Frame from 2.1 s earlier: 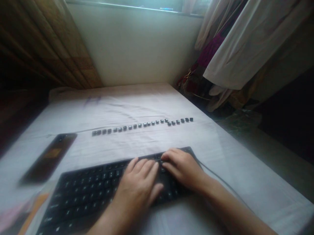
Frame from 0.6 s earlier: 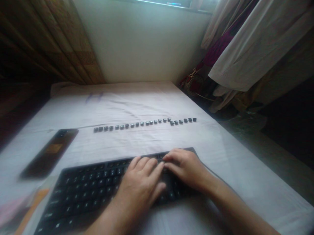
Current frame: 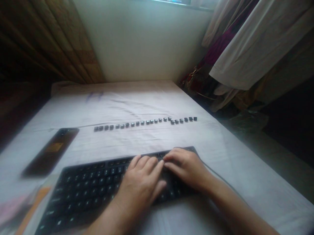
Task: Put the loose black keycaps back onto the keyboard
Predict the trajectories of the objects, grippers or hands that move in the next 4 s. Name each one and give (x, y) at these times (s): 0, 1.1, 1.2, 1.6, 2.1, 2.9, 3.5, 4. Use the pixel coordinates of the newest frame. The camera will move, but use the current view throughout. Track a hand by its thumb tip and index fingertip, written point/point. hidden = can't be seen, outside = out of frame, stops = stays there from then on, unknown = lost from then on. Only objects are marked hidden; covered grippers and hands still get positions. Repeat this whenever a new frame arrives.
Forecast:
left hand: (163, 179)/(164, 163) (157, 172)/(161, 161) (159, 173)/(161, 162) (159, 170)/(162, 168) (159, 170)/(162, 166) (158, 169)/(158, 168) stops
right hand: (167, 162)/(164, 163) (169, 159)/(164, 159) (168, 161)/(164, 162) (164, 166)/(160, 163) (164, 166)/(159, 163) (166, 167)/(158, 164) (164, 169)/(161, 166) (166, 166)/(161, 164)

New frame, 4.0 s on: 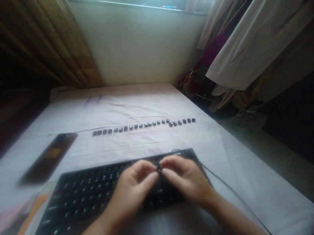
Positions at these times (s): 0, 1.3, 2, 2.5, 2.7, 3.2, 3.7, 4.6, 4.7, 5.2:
black keycap: (159, 168) (164, 163) (163, 165) (164, 165) (164, 164) (164, 166) (164, 166) hidden hidden hidden
left hand: (156, 173)/(155, 172) (150, 174)/(155, 171) (161, 180)/(161, 167) (161, 179)/(163, 166) (161, 180)/(163, 167) (160, 180)/(162, 166) (161, 180)/(163, 166) (158, 178)/(161, 167) (158, 178)/(162, 167) (154, 179)/(160, 167)
right hand: (164, 170)/(159, 168) (169, 164)/(165, 162) (167, 166)/(163, 164) (168, 165)/(163, 163) (168, 165)/(163, 164) (168, 166)/(163, 163) (171, 167)/(162, 166) (178, 157)/(170, 156) (179, 155)/(171, 155) (181, 145)/(173, 147)

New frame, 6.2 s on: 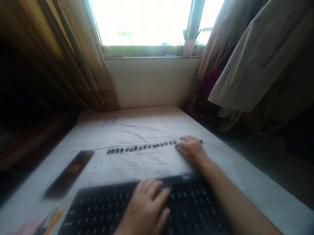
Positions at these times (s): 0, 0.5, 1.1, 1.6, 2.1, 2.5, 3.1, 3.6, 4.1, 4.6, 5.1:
black keycap: (177, 146) (175, 148) (180, 173) (177, 190) (174, 189) stops
black keyboard: (138, 208) (138, 208) (138, 208) (138, 221) (137, 223) (135, 220) (130, 218) stops
left hand: (168, 209)/(170, 191) (170, 213)/(168, 186) outside/(165, 184) outside/(162, 188) outside/(164, 190) outside/(173, 195) outside/(172, 197) outside/(174, 196) outside/(174, 196) outside/(174, 194) (182, 232)/(173, 192)
right hand: (179, 146)/(177, 147) (177, 148)/(174, 150) (181, 175)/(178, 173) (181, 191)/(176, 192) (176, 187)/(173, 190) (174, 185)/(172, 188) (177, 190)/(175, 189) (177, 191)/(174, 191) (177, 187)/(174, 192) (176, 187)/(174, 192) (179, 190)/(176, 191)

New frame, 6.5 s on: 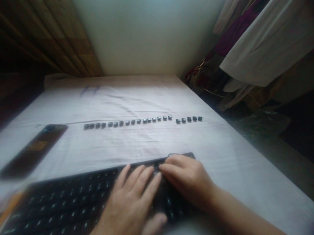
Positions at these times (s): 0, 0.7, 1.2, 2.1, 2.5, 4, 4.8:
left hand: (162, 209)/(161, 176) (161, 208)/(159, 175) (161, 208)/(158, 174) (166, 211)/(161, 177) (163, 209)/(161, 176) (161, 208)/(161, 177) (150, 198)/(148, 165)
right hand: (166, 170)/(162, 173) (166, 172)/(160, 169) (167, 173)/(158, 170) (168, 178)/(161, 169) (167, 170)/(162, 171) (179, 164)/(165, 165) (170, 143)/(165, 150)

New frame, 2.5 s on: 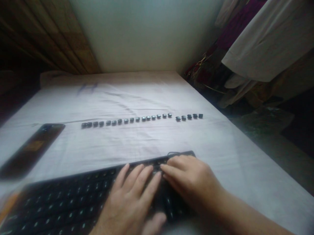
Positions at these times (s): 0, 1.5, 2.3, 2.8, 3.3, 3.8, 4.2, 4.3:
black keycap: (178, 119) (178, 119) (178, 119) (178, 119) (178, 119) (179, 118) (175, 130) (173, 156)
black keyboard: (104, 199) (104, 199) (104, 199) (104, 199) (104, 199) (104, 199) (104, 205) (98, 209)
left hand: (163, 209)/(161, 176) (161, 208)/(160, 177) (149, 198)/(147, 165) (149, 195)/(147, 165) (147, 188)/(145, 164) (146, 191)/(145, 165) (150, 206)/(151, 176) (157, 218)/(159, 185)
right hand: (166, 170)/(162, 170) (179, 163)/(165, 165) (170, 142)/(164, 149) (176, 135)/(169, 139) (179, 120)/(175, 119) (179, 119)/(175, 119) (175, 132)/(172, 131) (172, 155)/(169, 153)

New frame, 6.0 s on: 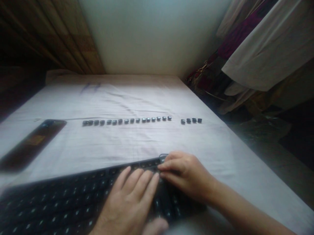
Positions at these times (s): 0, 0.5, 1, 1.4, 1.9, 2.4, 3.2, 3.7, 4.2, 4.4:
black keycap: (183, 121) (183, 121) (183, 121) (183, 121) (184, 121) (171, 162) (168, 169) stops
left hand: (163, 215)/(158, 178) (162, 216)/(158, 179) (159, 210)/(158, 178) (156, 207)/(156, 177) (153, 207)/(156, 179) (154, 207)/(157, 179) (172, 210)/(167, 174) (171, 209)/(167, 175) (172, 208)/(166, 173) (172, 207)/(166, 173)
right hand: (162, 172)/(157, 172) (164, 169)/(159, 173) (179, 142)/(176, 145) (184, 124)/(181, 119) (183, 122)/(181, 121) (172, 163)/(167, 162) (167, 170)/(163, 168) (167, 171)/(163, 169) (169, 171)/(164, 167) (168, 169)/(164, 167)

